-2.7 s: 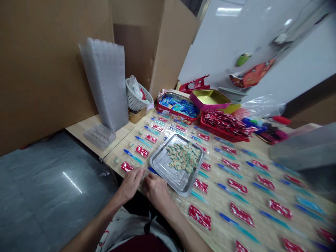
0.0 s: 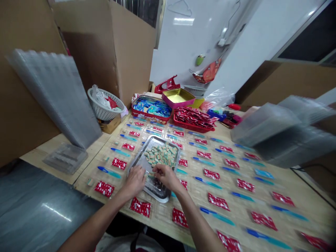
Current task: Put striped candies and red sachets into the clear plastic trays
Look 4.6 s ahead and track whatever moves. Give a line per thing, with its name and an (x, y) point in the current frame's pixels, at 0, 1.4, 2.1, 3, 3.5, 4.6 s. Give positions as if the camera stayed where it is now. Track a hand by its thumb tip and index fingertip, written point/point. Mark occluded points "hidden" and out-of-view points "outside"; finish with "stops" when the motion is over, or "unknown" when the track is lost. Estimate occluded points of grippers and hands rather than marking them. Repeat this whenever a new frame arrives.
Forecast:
stack of striped candies: hidden (152, 177) (152, 178) (151, 178) (152, 178) (162, 213)
left hand: (144, 176)/(145, 176) (147, 180)/(151, 180) (149, 182)/(152, 180) (149, 180)/(151, 181) (149, 179)/(152, 180) (154, 229)/(157, 234)
right hand: (157, 175)/(154, 174) (156, 183)/(150, 178) (156, 183)/(153, 180) (155, 181)/(153, 179) (156, 180)/(151, 181) (170, 212)/(165, 216)

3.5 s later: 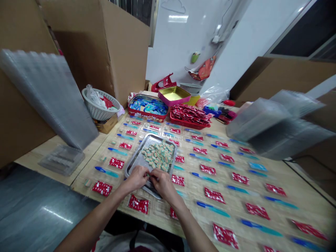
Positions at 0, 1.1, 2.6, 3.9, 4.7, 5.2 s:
stack of striped candies: (149, 175) (160, 210) (161, 206) stops
left hand: (146, 176)/(150, 178) (152, 224)/(155, 229) unknown
right hand: (153, 177)/(148, 178) (167, 208)/(163, 211) (169, 174)/(166, 173) (163, 176)/(158, 174) (160, 178)/(157, 175) (162, 179)/(156, 177)

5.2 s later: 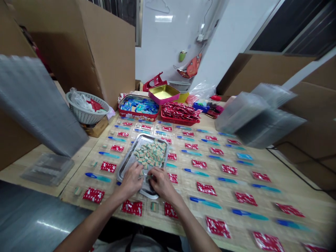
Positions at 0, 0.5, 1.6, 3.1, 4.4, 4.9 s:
stack of striped candies: (149, 177) (149, 178) (148, 175) (196, 224) (200, 224) (200, 224)
left hand: (141, 177)/(146, 172) (145, 180)/(148, 179) (146, 179)/(148, 180) outside/(198, 248) (168, 196)/(168, 197) (138, 174)/(142, 172)
right hand: (155, 179)/(149, 178) (156, 181)/(152, 179) (153, 179)/(148, 179) (206, 226)/(202, 230) (191, 197)/(188, 199) (149, 169)/(145, 168)

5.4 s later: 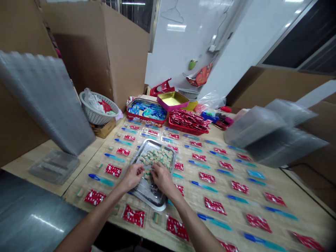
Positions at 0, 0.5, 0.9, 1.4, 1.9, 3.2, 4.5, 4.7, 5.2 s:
stack of striped candies: hidden hidden hidden hidden (145, 182) (143, 184) (142, 186) (144, 183) (200, 195)
left hand: (141, 174)/(146, 172) (141, 172)/(145, 173) (140, 174)/(143, 175) (141, 175)/(144, 175) (140, 183)/(144, 182) (139, 188)/(141, 187) (139, 189)/(142, 189) (142, 187)/(145, 187) (190, 207)/(191, 197)
right hand: (152, 171)/(151, 171) (153, 172)/(150, 170) (153, 173)/(150, 172) (153, 173)/(151, 171) (148, 186)/(145, 181) (148, 188)/(144, 188) (145, 191)/(140, 187) (148, 189)/(143, 186) (201, 197)/(199, 195)

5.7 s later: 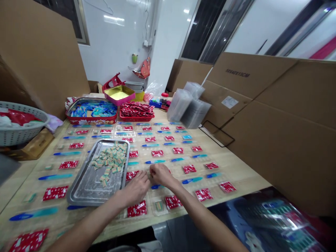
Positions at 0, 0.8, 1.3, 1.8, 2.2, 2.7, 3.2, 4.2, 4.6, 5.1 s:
left hand: (146, 187)/(150, 183) (150, 191)/(152, 186) (113, 177)/(114, 175) (102, 186)/(102, 178) (98, 188)/(99, 181) (97, 188)/(100, 184) (95, 187)/(99, 182) (94, 191)/(99, 186) (95, 192)/(99, 189) (94, 194)/(99, 190)
right hand: (155, 174)/(151, 174) (154, 174)/(152, 176) (139, 169)/(137, 170) (110, 172)/(106, 171) (108, 176)/(105, 174) (109, 180)/(103, 180) (103, 180)/(105, 177) (107, 184)/(97, 184) (104, 190)/(98, 188) (104, 190)/(99, 190)

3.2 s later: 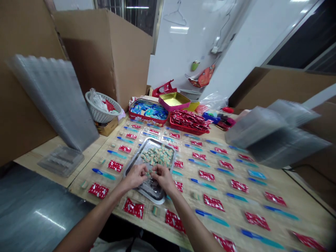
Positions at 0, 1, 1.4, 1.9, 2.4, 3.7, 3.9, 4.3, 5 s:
stack of striped candies: hidden (147, 175) (147, 178) (147, 179) (148, 178) (195, 170) (196, 171) (195, 170) (192, 169)
left hand: (145, 177)/(148, 174) (142, 180)/(146, 178) (143, 181)/(146, 180) (143, 182)/(146, 181) (145, 179)/(148, 181) (197, 185)/(199, 180) (198, 186)/(196, 179) (191, 178)/(191, 174) (152, 165)/(155, 163)
right hand: (152, 174)/(153, 173) (154, 179)/(146, 175) (151, 184)/(147, 179) (151, 184)/(147, 181) (151, 180)/(147, 179) (197, 171)/(195, 172) (198, 171)/(195, 171) (198, 170)/(194, 172) (157, 167)/(156, 167)

